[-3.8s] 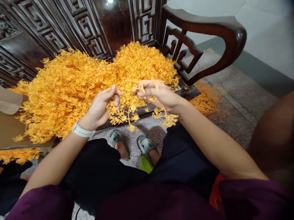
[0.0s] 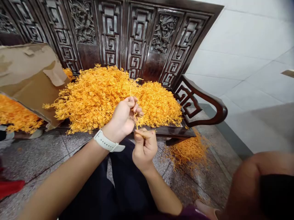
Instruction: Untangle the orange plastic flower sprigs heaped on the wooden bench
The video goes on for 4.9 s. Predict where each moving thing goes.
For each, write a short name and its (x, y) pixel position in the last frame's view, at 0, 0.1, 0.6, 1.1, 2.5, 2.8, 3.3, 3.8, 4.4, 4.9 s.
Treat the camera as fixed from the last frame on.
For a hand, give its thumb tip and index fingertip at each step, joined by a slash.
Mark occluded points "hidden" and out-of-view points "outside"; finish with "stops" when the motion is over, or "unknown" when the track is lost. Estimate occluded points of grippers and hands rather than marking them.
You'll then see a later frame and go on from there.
orange plastic flower sprig: (135, 115) (127, 121) (101, 99) (131, 105) (122, 95) (139, 105) (140, 116) (128, 92) (135, 92) (147, 101)
left hand: (137, 103)/(135, 101) (125, 98)/(120, 97) (98, 77)/(100, 80) (131, 88)/(134, 86) (125, 83)/(126, 86) (139, 88)/(142, 90) (145, 96)/(146, 97) (127, 88)/(129, 91) (132, 89)/(134, 92) (142, 103)/(133, 105)
right hand: (135, 135)/(133, 132) (126, 146)/(123, 146) (134, 177)/(132, 160) (137, 115)/(136, 113) (152, 101)/(143, 112) (145, 113)/(145, 111) (142, 131)/(135, 132) (172, 196)/(164, 171) (150, 114)/(146, 114) (163, 104)/(162, 103)

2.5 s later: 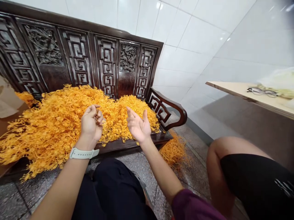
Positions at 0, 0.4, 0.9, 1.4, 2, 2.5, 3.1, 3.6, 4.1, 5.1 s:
orange plastic flower sprig: (96, 118) (116, 125) (117, 138) (103, 114) (109, 114) (123, 120) (133, 141) (137, 168) (115, 147) (108, 142)
left hand: (98, 106)/(99, 109) (113, 109)/(116, 111) (120, 115)/(120, 117) (102, 110)/(104, 113) (105, 111)/(107, 115) (118, 122)/(110, 126) (134, 130)/(130, 137) (132, 147)/(129, 156) (117, 131)/(112, 139) (105, 121)/(104, 130)
right hand: (127, 121)/(121, 130) (123, 133)/(124, 129) (122, 153)/(115, 156) outside/(148, 196) (129, 130)/(126, 131) (138, 120)/(137, 119) (156, 118)/(152, 122) (162, 117)/(163, 125) (159, 92)/(148, 96) (138, 130)/(138, 132)

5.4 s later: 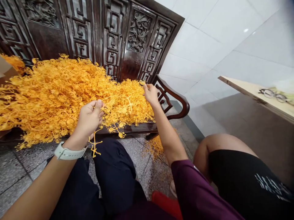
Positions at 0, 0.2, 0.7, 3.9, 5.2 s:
orange plastic flower sprig: (107, 119) (106, 117) (139, 95) (137, 140) (115, 117)
left hand: (105, 101)/(104, 109) (103, 99)/(104, 106) (138, 84)/(138, 91) (134, 129)/(125, 136) (117, 105)/(117, 110)

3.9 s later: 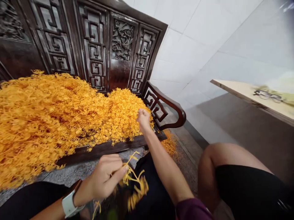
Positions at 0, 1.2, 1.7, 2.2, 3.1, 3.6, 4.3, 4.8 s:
orange plastic flower sprig: (129, 176) (102, 141) (112, 142) (117, 156) (114, 139) (116, 132) (131, 166) (122, 158)
left hand: (124, 159)/(112, 171) (104, 125)/(103, 132) (117, 134)/(113, 147) (113, 143)/(106, 157) (117, 130)/(112, 138) (114, 125)/(114, 130) (126, 159)/(118, 169) (122, 153)/(116, 161)
right hand: (135, 108)/(135, 116) (125, 127)/(124, 127) (119, 127)/(121, 131) (134, 113)/(137, 119) (133, 112)/(131, 112) (129, 118)/(126, 119) (143, 109)/(144, 110) (140, 127)/(131, 125)

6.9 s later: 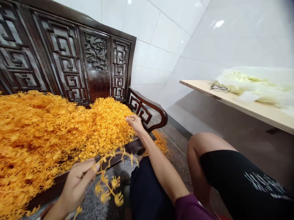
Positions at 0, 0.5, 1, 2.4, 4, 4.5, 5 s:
orange plastic flower sprig: (106, 172) (88, 159) (94, 150) (85, 149) hidden (87, 151) (95, 153)
left hand: (96, 165)/(88, 184) (88, 145)/(86, 155) (94, 142)/(94, 148) (77, 138)/(79, 141) unknown
right hand: (123, 117)/(128, 118) (122, 114)/(120, 115) (100, 145)/(101, 140) (101, 146)/(103, 143) (132, 171)/(129, 173) (103, 132)/(103, 132) (98, 141)/(101, 140)

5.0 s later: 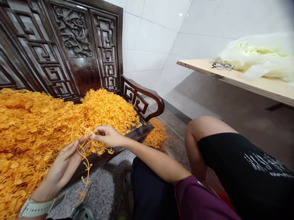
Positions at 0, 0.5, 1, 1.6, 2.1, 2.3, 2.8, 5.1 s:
orange plastic flower sprig: (85, 153) (81, 151) (69, 155) (71, 153) (61, 164) (56, 169) (35, 164) (29, 170)
left hand: (80, 141)/(82, 139) (66, 138)/(72, 134) (59, 141)/(63, 137) (61, 140)/(62, 140) (56, 142)/(58, 146) (41, 144)/(37, 148) (26, 141)/(29, 148) (15, 143)/(10, 148)
right hand: (87, 140)/(92, 138) (85, 154)/(87, 145) (88, 146)/(96, 143) (90, 146)/(97, 138) (76, 176)/(92, 156) (74, 184)/(89, 164) (88, 131)/(95, 137) (126, 213)/(124, 214)

